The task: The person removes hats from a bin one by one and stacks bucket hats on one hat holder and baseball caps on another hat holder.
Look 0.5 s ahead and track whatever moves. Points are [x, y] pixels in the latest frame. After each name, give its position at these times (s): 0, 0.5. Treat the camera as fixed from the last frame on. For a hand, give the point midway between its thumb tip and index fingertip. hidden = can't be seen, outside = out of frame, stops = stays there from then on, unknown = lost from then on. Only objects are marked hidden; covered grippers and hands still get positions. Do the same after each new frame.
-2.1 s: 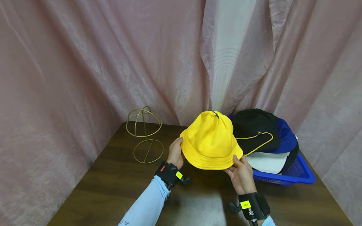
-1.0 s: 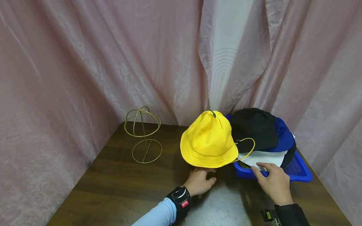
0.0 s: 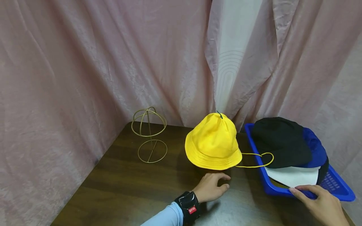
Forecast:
blue plastic basket: [303, 178] [315, 186]
black baseball cap: [281, 142] [295, 148]
blue bucket hat: [316, 149] [333, 156]
right hand: [291, 188] [311, 199]

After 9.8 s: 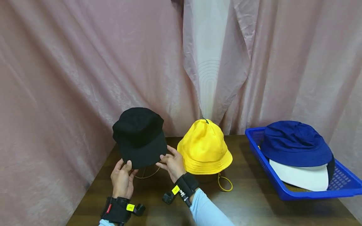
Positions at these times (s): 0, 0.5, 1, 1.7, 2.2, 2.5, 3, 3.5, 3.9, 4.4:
black baseball cap: [140, 137] [141, 145] stops
left hand: [128, 157] [132, 165] [134, 169] [134, 179] [150, 183] [159, 182] [174, 184] [193, 187] [204, 189] [216, 190]
right hand: [162, 151] [163, 159] [165, 166] [168, 182] [175, 190] [182, 192] [195, 190] [207, 188] [219, 182] [241, 174]

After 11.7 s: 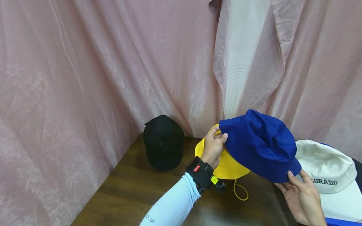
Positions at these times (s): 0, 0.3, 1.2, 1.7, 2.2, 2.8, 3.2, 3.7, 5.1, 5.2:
blue bucket hat: [261, 145] [255, 141] [233, 138] [228, 143] [224, 149] [225, 152] [224, 155] [226, 155] [225, 159] [225, 159]
left hand: [226, 130] [221, 126] [202, 127] [199, 138] [197, 149] [205, 162] [206, 168] [199, 152] [214, 168] [214, 169]

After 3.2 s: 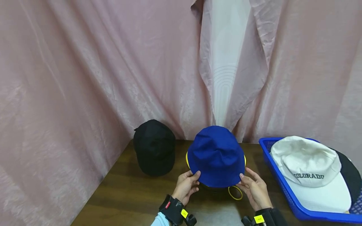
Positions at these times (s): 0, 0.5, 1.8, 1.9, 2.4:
left hand: [199, 171] [192, 155] [206, 171] [207, 172] unknown
right hand: [240, 169] [237, 165] [233, 127] [222, 125] unknown

